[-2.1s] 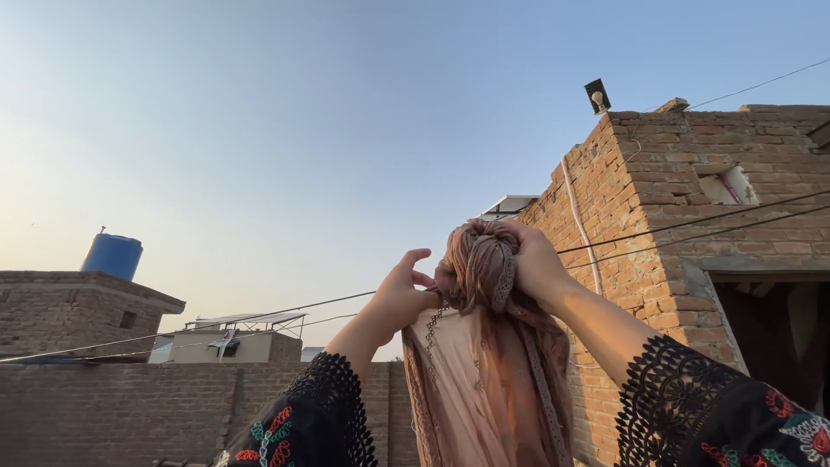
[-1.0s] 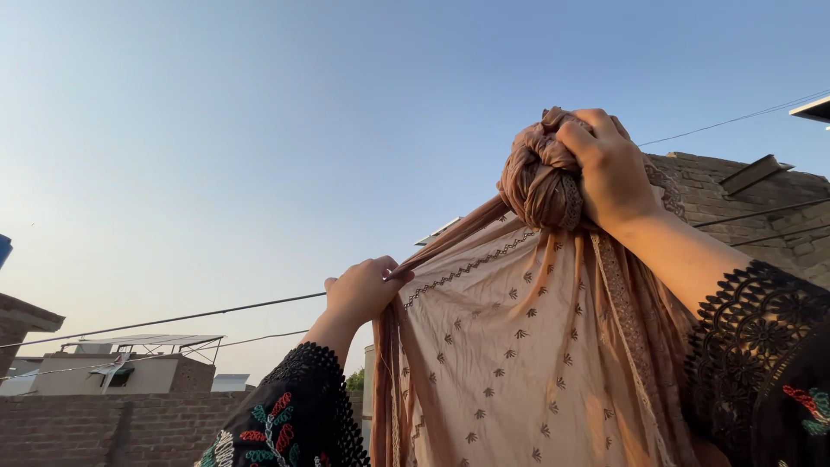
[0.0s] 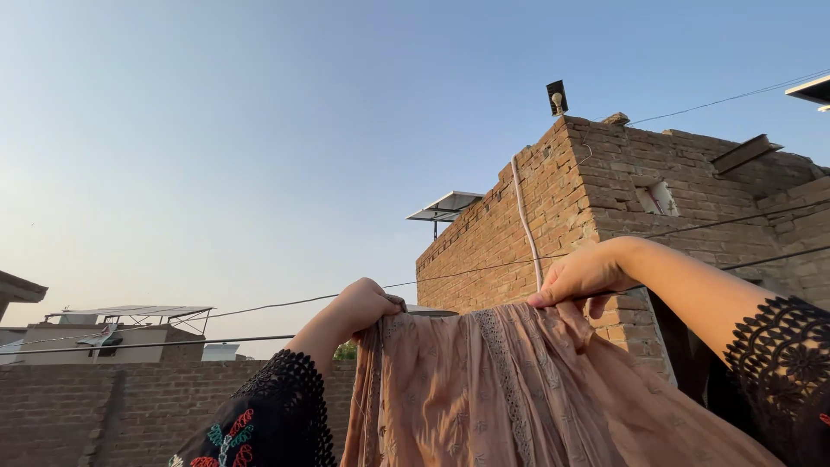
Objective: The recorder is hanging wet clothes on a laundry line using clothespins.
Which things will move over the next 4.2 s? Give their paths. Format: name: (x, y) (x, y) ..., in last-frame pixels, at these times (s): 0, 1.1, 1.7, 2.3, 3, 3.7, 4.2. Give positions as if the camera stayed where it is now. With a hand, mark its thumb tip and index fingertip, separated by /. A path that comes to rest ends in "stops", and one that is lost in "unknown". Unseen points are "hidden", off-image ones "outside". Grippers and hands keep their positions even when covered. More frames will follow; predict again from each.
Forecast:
brown embroidered scarf: (499, 387) (507, 397) (534, 402) (464, 407) (476, 347) (491, 372) (461, 365)
left hand: (397, 308)/(384, 317) (409, 310)/(402, 320) (397, 314)/(390, 324) (287, 331)/(285, 329) (196, 282)/(201, 288) (360, 265)/(353, 259) (515, 273)/(501, 264)
right hand: (536, 305)/(566, 313) (576, 303)/(568, 302) (621, 271)/(618, 266) (554, 310)/(596, 299) (757, 223)/(755, 218) (761, 209)/(788, 214) (677, 254)/(653, 256)

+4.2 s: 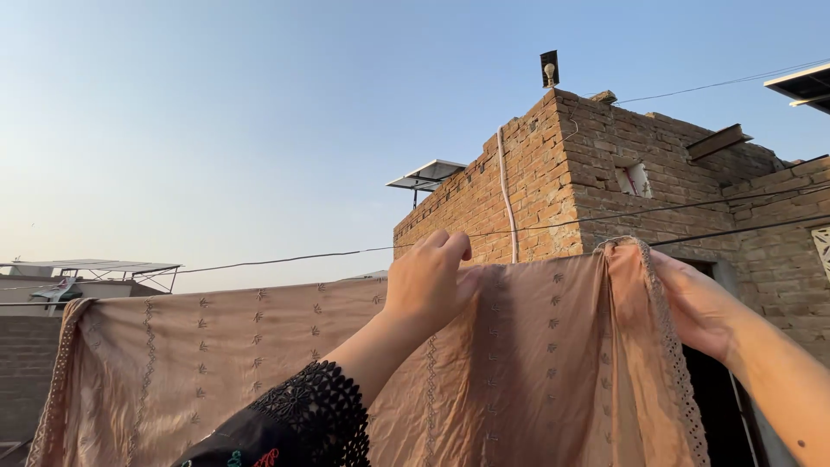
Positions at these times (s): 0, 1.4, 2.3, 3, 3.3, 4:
brown embroidered scarf: (415, 370) (363, 371) (391, 377) (429, 378) (434, 378) (435, 384)
left hand: (478, 274)/(463, 262) (326, 255)/(335, 266) (471, 258)/(472, 268) (371, 282)/(369, 285) (362, 286)/(360, 287) (159, 308)/(100, 293)
right hand: (646, 254)/(621, 254) (562, 326)/(571, 342) (466, 221)/(453, 246) (696, 201)/(693, 197) (679, 235)/(703, 247) (733, 257)/(746, 281)

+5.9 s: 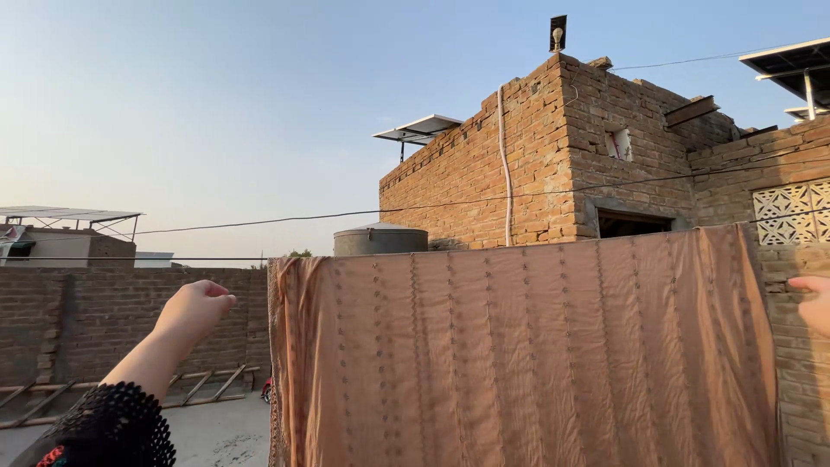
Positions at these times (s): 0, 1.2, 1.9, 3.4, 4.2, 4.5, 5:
brown embroidered scarf: (525, 357) (448, 340) (429, 355) (457, 413) (451, 462) outside outside
left hand: (240, 295)/(230, 292) (229, 247)/(232, 260) (238, 269)/(231, 261) (305, 424)/(297, 423) outside outside outside
right hand: (795, 301)/(788, 274) (429, 269)/(431, 252) (487, 262)/(487, 259) (463, 347)/(464, 317) outside outside outside

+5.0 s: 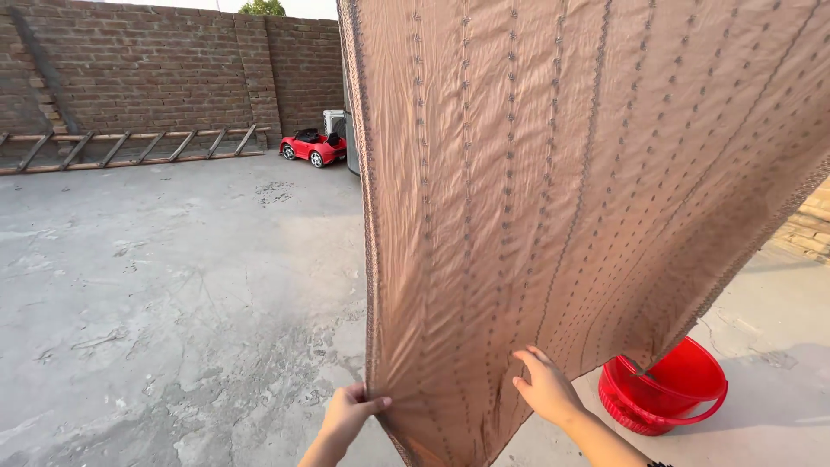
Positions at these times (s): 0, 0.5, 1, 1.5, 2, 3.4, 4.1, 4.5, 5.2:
brown embroidered scarf: (551, 201) (571, 215) (482, 82) stops
red plastic bucket: (663, 387) (663, 387) (663, 387) (663, 387) (663, 387) (663, 387) (663, 387) (677, 366) (779, 379)
left hand: (389, 401)/(387, 401) (378, 380)/(370, 366) (444, 403)/(431, 340) unknown
right hand: (517, 378)/(518, 353) (528, 387)/(529, 360) (590, 415)/(605, 362) outside/(818, 456) outside outside (807, 441)/(790, 411) (794, 455)/(777, 426) outside/(752, 458)

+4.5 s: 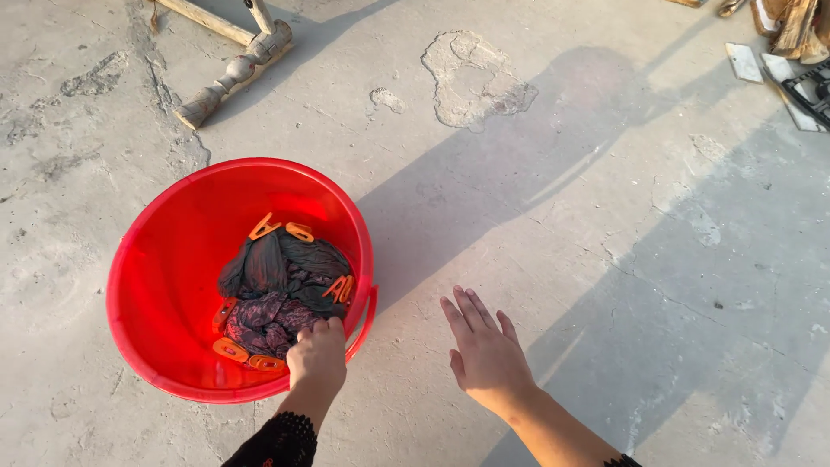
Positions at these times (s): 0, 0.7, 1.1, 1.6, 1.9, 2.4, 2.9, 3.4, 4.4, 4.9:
red plastic bucket: (240, 280) (369, 358) stops
yellow clothespin: (231, 350) (231, 350) (286, 360) (358, 372) (410, 258) hidden hidden hidden hidden hidden
left hand: (332, 352)/(327, 335) (383, 447)/(378, 433) (325, 437)/(329, 423) (344, 378)/(355, 344) (411, 276)/(418, 185) unknown
right hand: (454, 355)/(444, 300) (422, 391)/(415, 350) (413, 400)/(405, 355) (401, 380)/(399, 329) (408, 286)/(401, 224) unknown

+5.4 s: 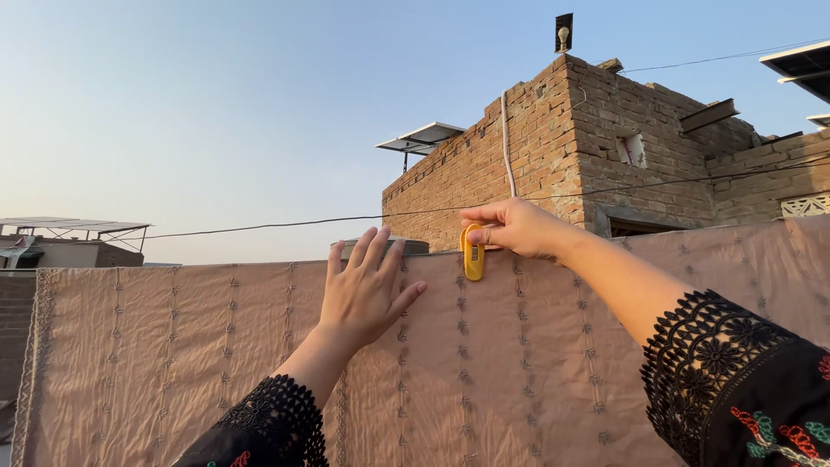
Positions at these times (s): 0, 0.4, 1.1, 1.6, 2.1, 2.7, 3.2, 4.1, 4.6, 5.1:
left hand: (424, 284)/(396, 240) (447, 360)/(421, 291) outside outside outside outside outside outside outside outside
right hand: (468, 240)/(459, 220) (534, 315)/(548, 252) outside outside outside outside outside outside outside outside

